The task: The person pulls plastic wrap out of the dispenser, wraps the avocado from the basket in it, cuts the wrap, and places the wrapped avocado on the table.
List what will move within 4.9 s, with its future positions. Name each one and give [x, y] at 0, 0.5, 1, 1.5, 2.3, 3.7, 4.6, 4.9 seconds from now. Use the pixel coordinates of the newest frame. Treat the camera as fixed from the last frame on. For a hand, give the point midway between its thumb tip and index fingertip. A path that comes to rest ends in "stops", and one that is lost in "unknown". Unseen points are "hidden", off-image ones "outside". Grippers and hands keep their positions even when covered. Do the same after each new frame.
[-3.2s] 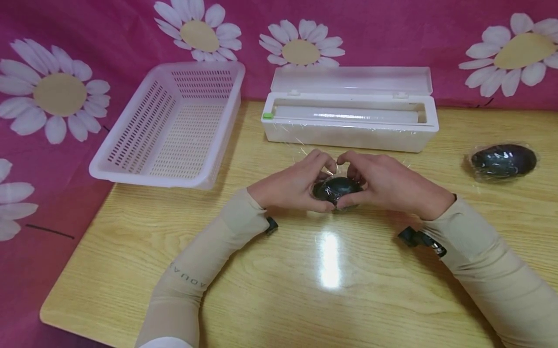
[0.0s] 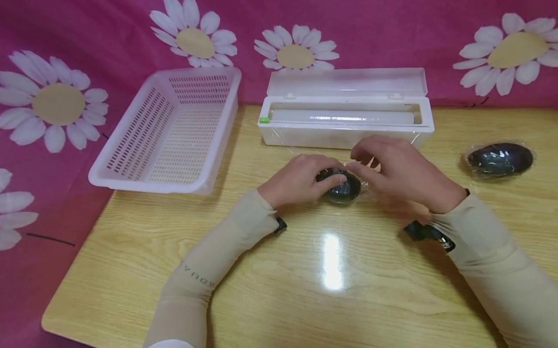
dark avocado: [338, 186] [337, 181] [336, 178] [337, 170] [336, 165] [333, 173] [333, 178] [332, 180]
clear plastic wrap sheet: [346, 164] [342, 152] [340, 148] [342, 146] [338, 145] stops
left hand: [346, 175] [342, 165] [337, 161] [337, 171] [335, 164] [334, 168] stops
right hand: [348, 167] [342, 184] [339, 185] [342, 170] [344, 166] [337, 173] stops

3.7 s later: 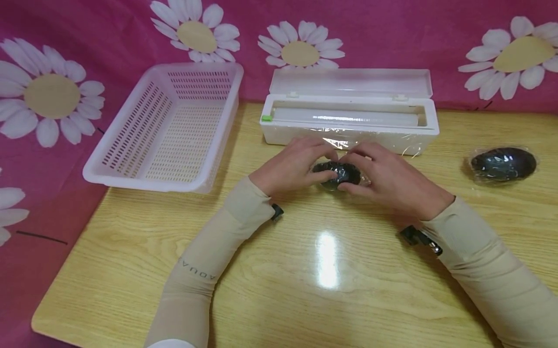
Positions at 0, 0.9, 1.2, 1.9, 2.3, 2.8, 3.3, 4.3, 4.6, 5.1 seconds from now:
dark avocado: [337, 174] [336, 179] [335, 180] [335, 182] [336, 184] [333, 187] stops
clear plastic wrap sheet: [342, 148] [341, 149] [342, 149] [340, 150] [343, 150] [342, 152] [339, 154] [327, 161] stops
left hand: [338, 169] [337, 170] [337, 171] [336, 174] [336, 173] [325, 161] [298, 127] [278, 123] [278, 127] [277, 131]
right hand: [340, 174] [340, 176] [339, 178] [338, 180] [338, 179] [335, 183] [335, 177] [332, 160] [322, 143] [285, 124]

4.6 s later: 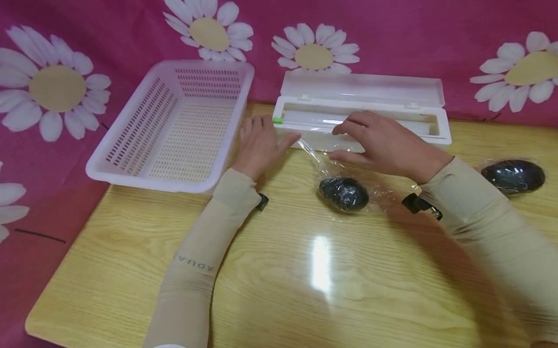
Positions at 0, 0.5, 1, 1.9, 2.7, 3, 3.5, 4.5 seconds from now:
green slide cutter: [278, 120] [278, 120] [277, 120] [286, 120] [296, 123] [311, 122] [341, 125] [414, 132]
right hand: [335, 148] [298, 126] [278, 126] [293, 124] [300, 127] [313, 129] [342, 132] [409, 139]

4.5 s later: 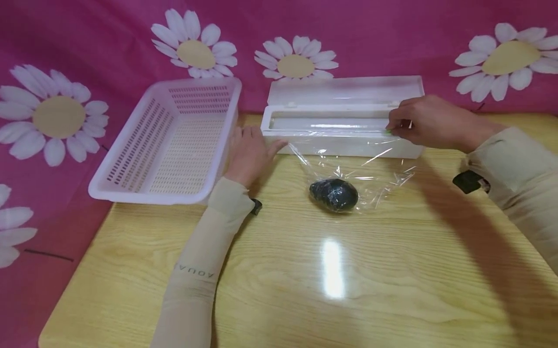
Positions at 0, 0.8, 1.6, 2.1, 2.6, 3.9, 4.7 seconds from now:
clear plastic wrap sheet: [349, 168] [349, 168] [344, 158] [339, 158] [342, 161] [333, 172] [322, 175]
green slide cutter: [394, 130] [425, 129] stops
left hand: [275, 141] [274, 140] [277, 128] [292, 157] [324, 187] [325, 202] [303, 192]
right hand: [391, 137] [410, 141] [329, 202] [332, 193] [336, 193] [336, 201] [338, 199]

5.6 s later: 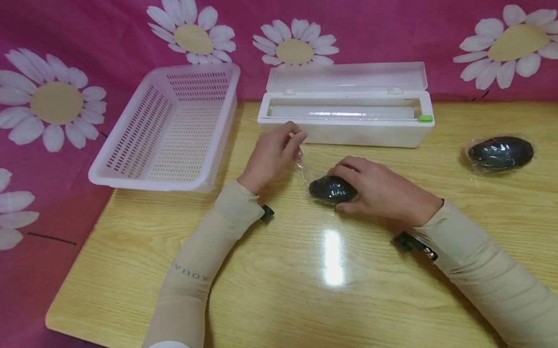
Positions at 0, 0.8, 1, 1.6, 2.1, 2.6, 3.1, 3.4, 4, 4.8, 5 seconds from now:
clear plastic wrap sheet: [320, 169] [334, 181] [335, 182] [337, 183] [340, 184] [339, 183] [343, 182] [347, 181] [352, 177] [358, 182] [362, 185]
left hand: [307, 140] [334, 156] [335, 159] [328, 158] [334, 167] [330, 176] [340, 183] stops
right hand: [335, 193] [335, 194] [335, 194] [333, 180] [338, 197] [339, 195] [341, 198] [346, 187] [354, 203] [362, 206] [378, 182]

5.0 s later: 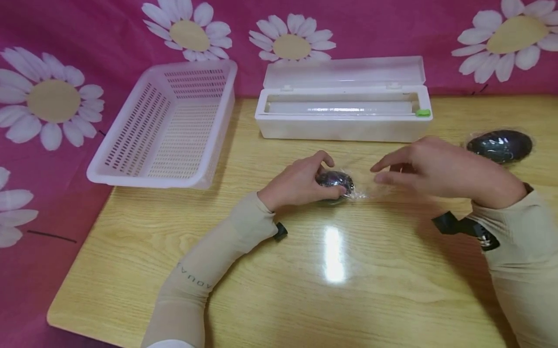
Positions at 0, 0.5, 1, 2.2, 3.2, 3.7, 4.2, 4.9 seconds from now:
dark avocado: [333, 186] [332, 186] [332, 188] [333, 187] [332, 187] [332, 187] [326, 185] [321, 186]
clear plastic wrap sheet: [360, 181] [369, 179] [370, 179] [371, 176] [369, 176] [361, 181] [337, 182] [325, 181]
right hand: [375, 178] [407, 146] [400, 149] [402, 151] [402, 139] [384, 144] [345, 177] [328, 198]

